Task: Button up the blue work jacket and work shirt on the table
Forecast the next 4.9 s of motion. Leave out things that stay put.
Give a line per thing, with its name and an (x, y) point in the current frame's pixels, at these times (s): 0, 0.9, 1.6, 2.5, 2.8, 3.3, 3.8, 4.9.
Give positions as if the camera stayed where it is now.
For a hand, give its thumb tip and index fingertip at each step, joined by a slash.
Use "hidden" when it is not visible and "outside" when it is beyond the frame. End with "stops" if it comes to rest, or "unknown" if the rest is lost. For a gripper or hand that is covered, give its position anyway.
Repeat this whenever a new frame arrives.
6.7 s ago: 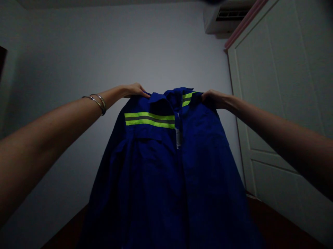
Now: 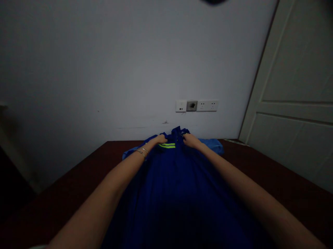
dark blue work jacket with reflective stripes: (176, 188) (177, 181) (176, 179) (177, 178) (177, 176) (177, 177) (178, 181) (176, 175)
right hand: (185, 140)/(184, 140) (189, 156)/(189, 151) (189, 155)/(189, 151) (181, 153)/(177, 151) (180, 152)/(177, 148) (183, 148)/(179, 146) (184, 148)/(181, 145) (178, 144)/(177, 141)

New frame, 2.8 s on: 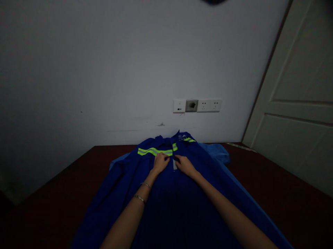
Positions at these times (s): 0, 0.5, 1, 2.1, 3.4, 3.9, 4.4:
left hand: (169, 158)/(169, 157) (171, 158)/(170, 157) (170, 157)/(170, 156) (168, 153)/(170, 152) stops
right hand: (177, 162)/(174, 156) (181, 156)/(177, 153) (183, 156)/(179, 152) (175, 152)/(175, 147) (177, 152)/(172, 148) stops

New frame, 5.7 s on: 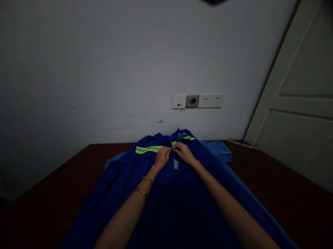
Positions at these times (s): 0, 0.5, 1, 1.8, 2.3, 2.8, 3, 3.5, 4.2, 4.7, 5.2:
left hand: (170, 150)/(173, 151) (170, 149)/(173, 150) (172, 147)/(170, 152) (172, 149)/(172, 154) (171, 150)/(172, 153) (171, 151)/(171, 152) (170, 151)/(171, 153) (169, 152)/(172, 153) (165, 144)/(166, 146) (158, 136)/(158, 136) (159, 134)/(161, 136)
right hand: (174, 150)/(173, 150) (174, 149)/(173, 150) (175, 149)/(174, 150) (176, 150)/(174, 149) (175, 149)/(175, 149) (175, 149)/(174, 149) (175, 149)/(175, 149) (176, 151)/(175, 151) (178, 144)/(178, 143) (179, 140)/(176, 139) (164, 153)/(160, 151)

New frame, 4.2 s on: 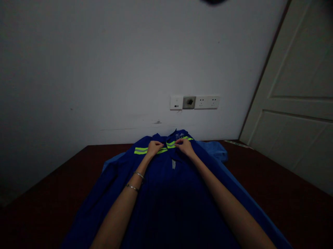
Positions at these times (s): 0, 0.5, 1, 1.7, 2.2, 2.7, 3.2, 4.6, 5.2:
dark blue work jacket with reflective stripes: (172, 191) (172, 191) (171, 190) (164, 187) (164, 190) (164, 192) (165, 190) stops
left hand: (163, 145)/(163, 146) (156, 136)/(156, 137) (157, 135)/(159, 136) (138, 148)/(139, 149) (146, 158)/(146, 161) (152, 162)/(149, 163) (150, 153)/(151, 145) (147, 149)/(148, 149) (147, 149)/(146, 150)
right hand: (176, 145)/(175, 143) (177, 140)/(174, 139) (162, 154)/(158, 152) (151, 158)/(148, 158) (152, 153)/(151, 153) (153, 153)/(152, 152) (153, 151)/(151, 149) (151, 159)/(150, 159) (149, 153)/(150, 154)

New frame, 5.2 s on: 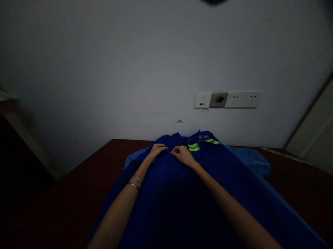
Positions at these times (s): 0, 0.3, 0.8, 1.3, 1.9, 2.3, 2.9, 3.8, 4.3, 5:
left hand: (168, 148)/(167, 149) (167, 148)/(168, 148) (168, 149)/(168, 151) (169, 150)/(168, 151) stops

